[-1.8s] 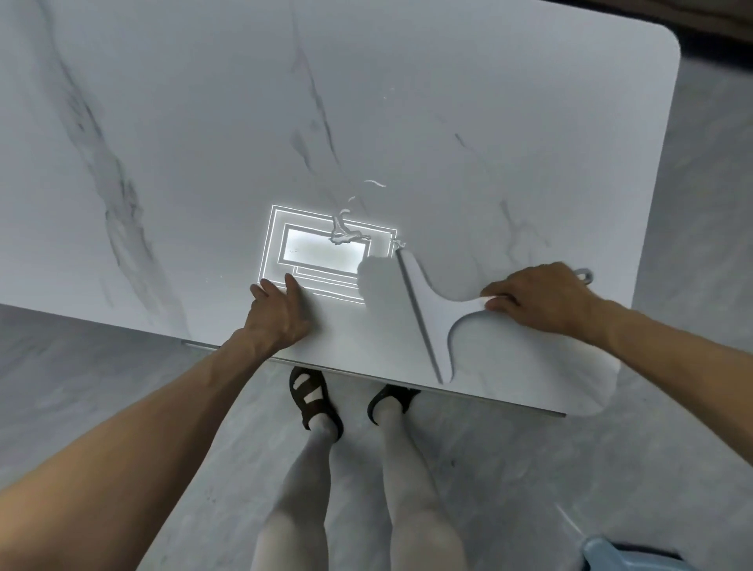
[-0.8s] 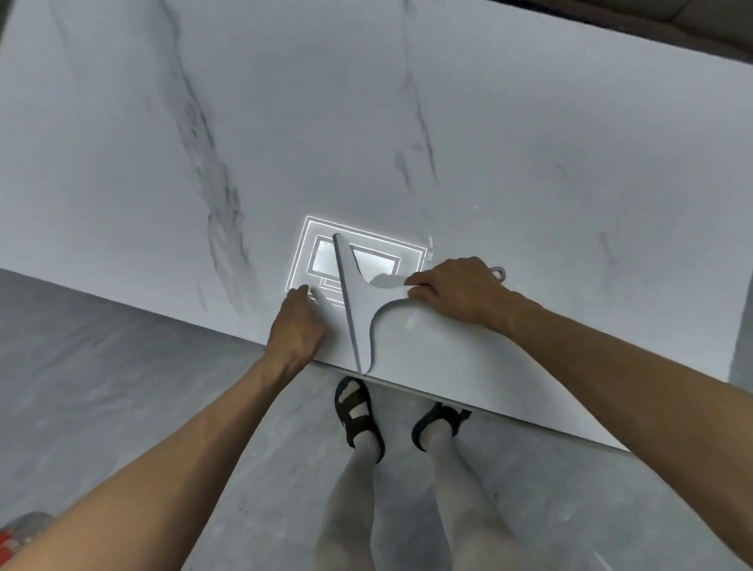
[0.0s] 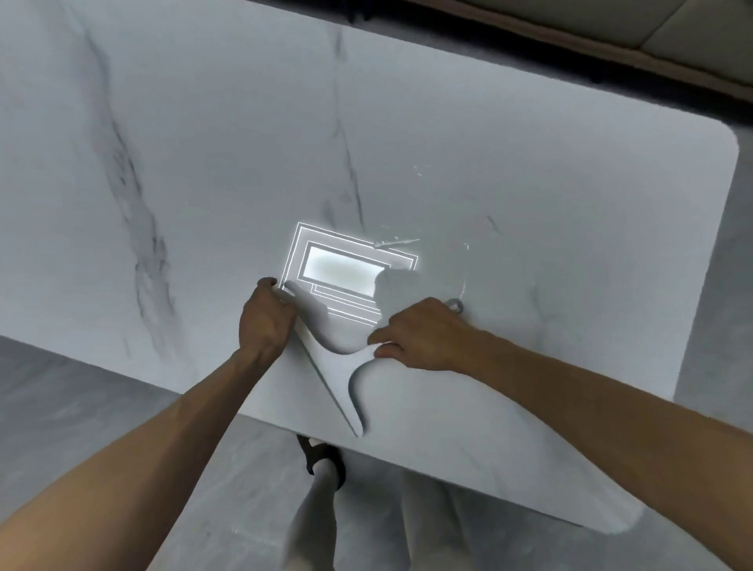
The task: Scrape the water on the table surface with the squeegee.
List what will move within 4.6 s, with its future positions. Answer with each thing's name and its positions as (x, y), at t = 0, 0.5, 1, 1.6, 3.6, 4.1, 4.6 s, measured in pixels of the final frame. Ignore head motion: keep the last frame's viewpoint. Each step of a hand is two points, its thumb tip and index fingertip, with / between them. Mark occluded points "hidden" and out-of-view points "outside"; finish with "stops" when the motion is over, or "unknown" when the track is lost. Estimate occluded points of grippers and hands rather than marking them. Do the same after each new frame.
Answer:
white squeegee with grey handle: (353, 361) (479, 237) (502, 93) (512, 169) (617, 142) (541, 287) (455, 357)
left hand: (288, 298)/(277, 286) (356, 249)/(339, 228) (412, 268)/(358, 200) (412, 265)/(366, 191) unknown
right hand: (378, 348)/(373, 341) (528, 232)/(518, 236) (536, 119)/(529, 116) (554, 198)/(539, 168) (624, 173)/(628, 144) (573, 338)/(565, 297) (496, 381)/(483, 347)

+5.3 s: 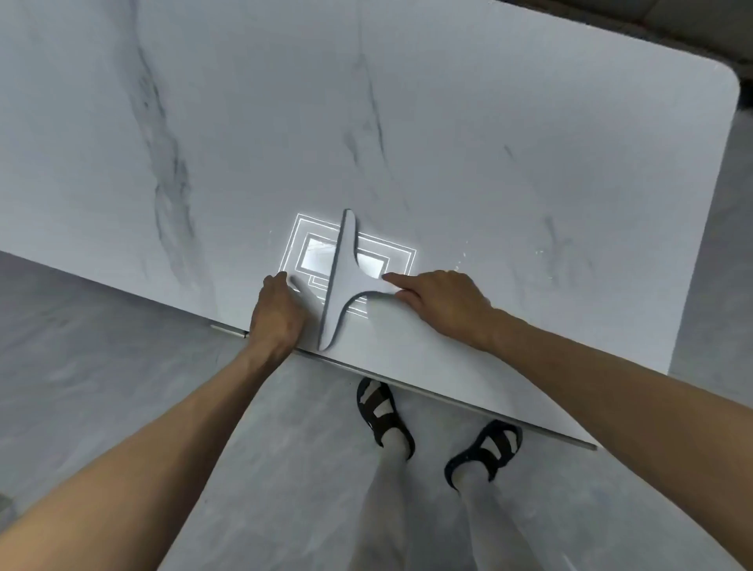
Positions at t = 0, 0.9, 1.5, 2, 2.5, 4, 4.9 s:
white squeegee with grey handle: (365, 284) (439, 339) (599, 365) (491, 379) (522, 318) (598, 191) (684, 91)
left hand: (297, 294)/(295, 281) (359, 295)/(347, 288) (454, 371)/(446, 345) (429, 389)/(397, 368) (443, 382)/(414, 352) (548, 358)/(514, 332) (583, 276)/(534, 241)
right hand: (411, 291)/(395, 274) (479, 344)/(460, 326) (656, 367)/(625, 347) (515, 366)/(489, 357) (568, 315)/(541, 307) (646, 197)/(612, 193) (711, 121)/(685, 99)

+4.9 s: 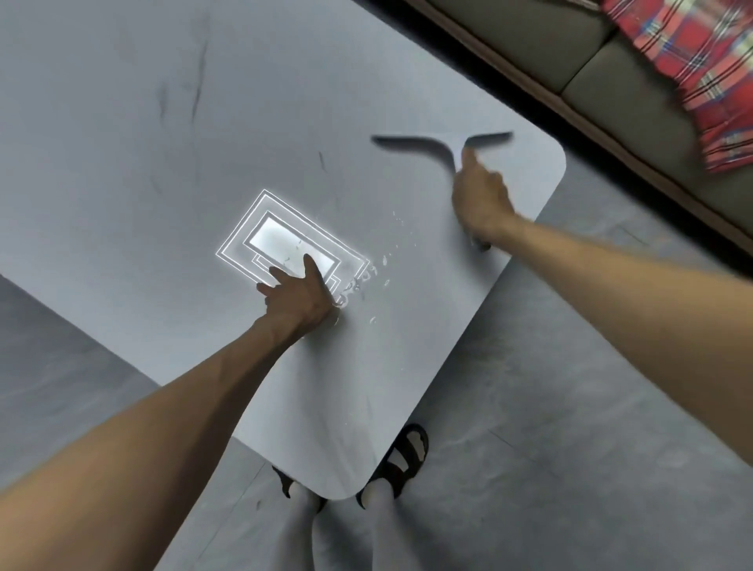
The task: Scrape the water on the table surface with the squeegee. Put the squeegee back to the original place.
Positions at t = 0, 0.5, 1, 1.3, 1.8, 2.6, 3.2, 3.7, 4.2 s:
white squeegee with grey handle: (455, 144) (512, 179) (423, 266) (383, 176) (316, 324) outside hidden hidden outside
left hand: (334, 304)/(304, 254) (326, 297)/(302, 255) (304, 308)/(296, 279) (225, 324)/(236, 306) (172, 386)/(203, 353) unknown
right hand: (471, 182)/(464, 155) (531, 205)/(515, 190) (433, 304)/(431, 275) (378, 206)/(376, 199) (324, 354)/(317, 320) unknown

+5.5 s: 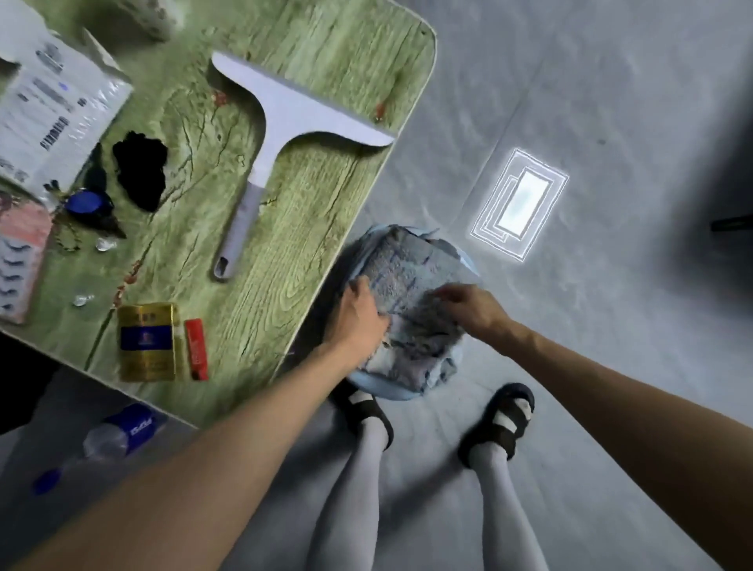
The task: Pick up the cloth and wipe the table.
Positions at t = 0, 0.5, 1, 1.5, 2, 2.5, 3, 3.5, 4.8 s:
grey ragged cloth: (412, 306) (420, 311) outside hidden outside outside outside outside outside
left hand: (386, 312)/(359, 281) (428, 304)/(415, 304) unknown
right hand: (447, 304)/(432, 297) (479, 329)/(465, 306) unknown

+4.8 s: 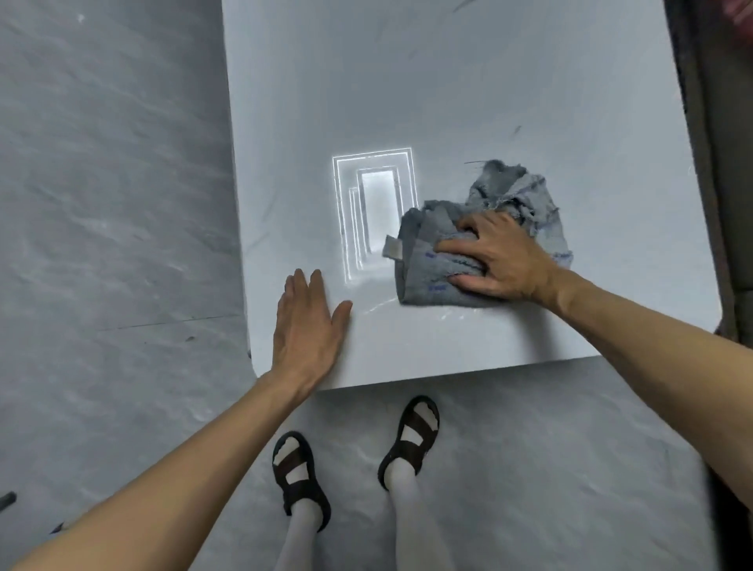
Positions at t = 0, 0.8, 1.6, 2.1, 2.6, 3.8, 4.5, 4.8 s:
grey ragged cloth: (476, 241) (498, 266) (375, 334) (667, 292) (535, 320) (498, 280) (306, 300) (399, 275)
left hand: (347, 299)/(319, 272) (261, 292)/(248, 275) (322, 348)/(301, 311) (430, 329)/(402, 289) (411, 324)/(400, 296) (314, 314)/(313, 279) (212, 326)/(192, 294) (257, 358)/(256, 310)
right hand: (462, 272)/(453, 241) (441, 243)/(470, 228) (359, 389)/(340, 356) (637, 276)/(662, 263) (521, 339)/(497, 302) (497, 286)/(488, 259) (278, 349)/(256, 323) (395, 288)/(390, 258)

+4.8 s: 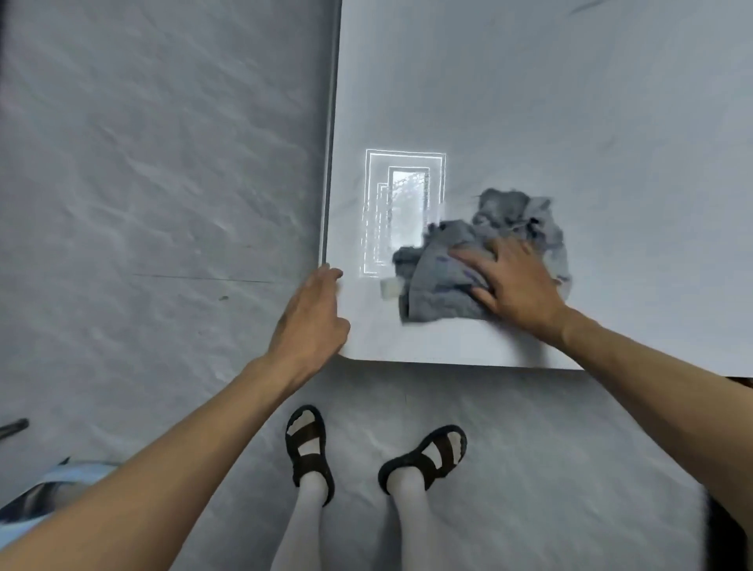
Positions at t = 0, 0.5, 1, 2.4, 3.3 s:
grey ragged cloth: (480, 261) (460, 329) (336, 330) outside outside
left hand: (334, 318)/(338, 272) (318, 325)/(319, 297) (276, 400)/(271, 359) outside outside
right hand: (475, 273)/(473, 244) (452, 352)/(438, 320) (318, 320)/(336, 310) outside outside

